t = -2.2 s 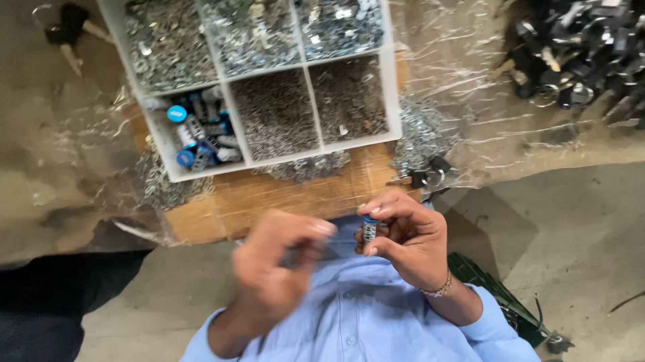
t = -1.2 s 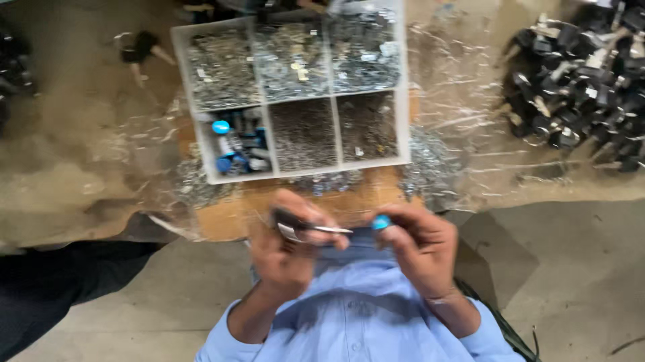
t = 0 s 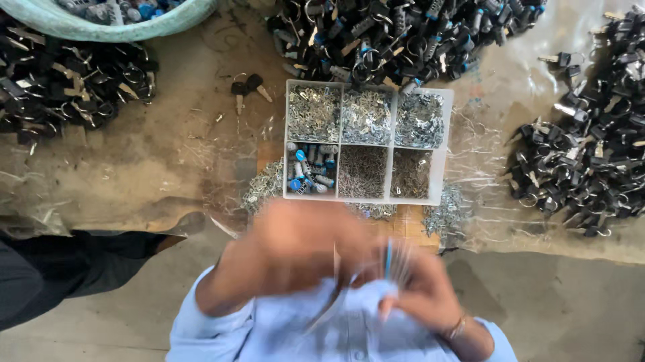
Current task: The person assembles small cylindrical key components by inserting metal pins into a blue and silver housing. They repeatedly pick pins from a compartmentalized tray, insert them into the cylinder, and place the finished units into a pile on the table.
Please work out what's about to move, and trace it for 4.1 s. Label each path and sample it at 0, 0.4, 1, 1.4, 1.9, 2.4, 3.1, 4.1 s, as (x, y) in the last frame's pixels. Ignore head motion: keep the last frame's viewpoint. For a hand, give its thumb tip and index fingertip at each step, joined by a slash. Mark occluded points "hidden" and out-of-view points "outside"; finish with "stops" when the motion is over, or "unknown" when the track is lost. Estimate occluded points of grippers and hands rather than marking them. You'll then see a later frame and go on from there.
blue and silver lock cylinder: hidden hidden hidden (314, 181) (392, 167) (387, 174) (383, 185) (389, 173)
left hand: (340, 263)/(354, 249) (323, 203)/(320, 194) (329, 200)/(320, 189) (331, 194)/(332, 177) (361, 174)/(357, 169) (372, 177)/(369, 172) (380, 186)/(375, 179) (364, 176)/(361, 170)
right hand: (380, 299)/(377, 251) (393, 220)/(394, 205) (388, 201)/(390, 191) (385, 200)/(382, 187) (398, 172)/(394, 150) (394, 182)/(394, 164) (378, 200)/(387, 177) (384, 191)/(397, 166)

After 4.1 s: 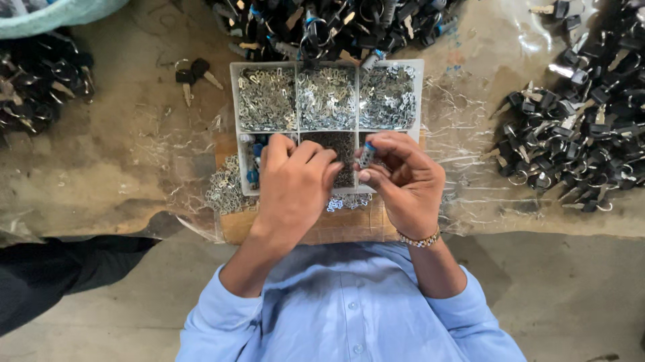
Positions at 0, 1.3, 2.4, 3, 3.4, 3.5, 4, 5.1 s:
blue and silver lock cylinder: (366, 155) (350, 168) (350, 170) (358, 157) (358, 158) (359, 158) (353, 166) (412, 260)
left hand: (338, 161)/(333, 155) (339, 173)/(336, 165) (344, 171)/(340, 166) (338, 165)/(333, 160) (339, 165)/(335, 158) (342, 162)/(336, 158) (344, 172)/(340, 165) unknown
right hand: (362, 174)/(374, 147) (351, 182)/(356, 161) (350, 181)/(358, 162) (356, 173)/(366, 147) (355, 174)/(367, 148) (356, 172)/(367, 148) (351, 177)/(361, 161) (404, 272)/(422, 252)

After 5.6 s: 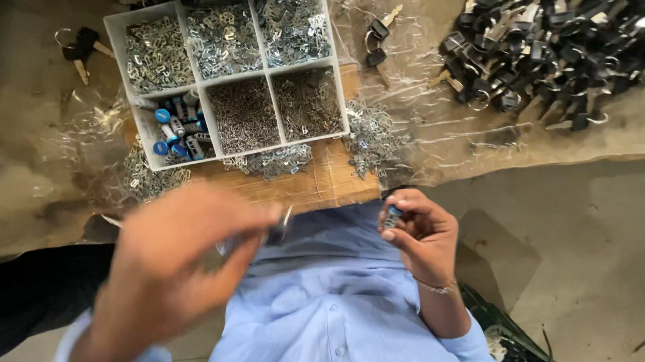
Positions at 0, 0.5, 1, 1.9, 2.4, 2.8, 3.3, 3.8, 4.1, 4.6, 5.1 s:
blue and silver lock cylinder: (391, 218) (430, 184) (404, 229) (344, 244) (328, 265) (389, 253) (350, 245) (328, 254) (337, 246) (327, 239) (308, 250)
pair of black-headed keys on a ring: (274, 231) (392, 172) stops
left hand: (257, 235)/(267, 214) (366, 204)/(371, 181) (314, 232)/(314, 214) (285, 235)/(281, 226) (325, 263)/(320, 245) (342, 224)/(343, 198) (339, 243)/(334, 228) (307, 249)/(298, 228) (279, 232)/(276, 220) (262, 240)/(259, 231) (295, 270)/(292, 255)
right hand: (385, 233)/(398, 207) (423, 201)/(444, 177) (395, 250)/(415, 215) (340, 260)/(347, 229) (335, 282)/(332, 253) (383, 270)/(391, 239) (348, 260)/(353, 230) (331, 276)/(330, 247) (335, 263)/(338, 230) (326, 256)/(330, 224) (318, 271)/(314, 241)

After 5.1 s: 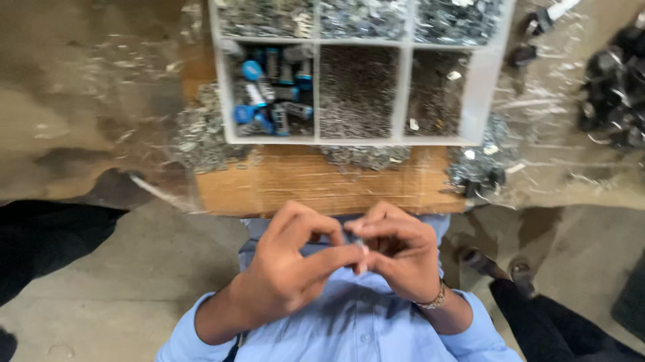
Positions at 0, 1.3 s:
left hand: (345, 265)/(352, 252) (362, 244)/(356, 237)
right hand: (358, 264)/(360, 233) (362, 252)/(367, 224)

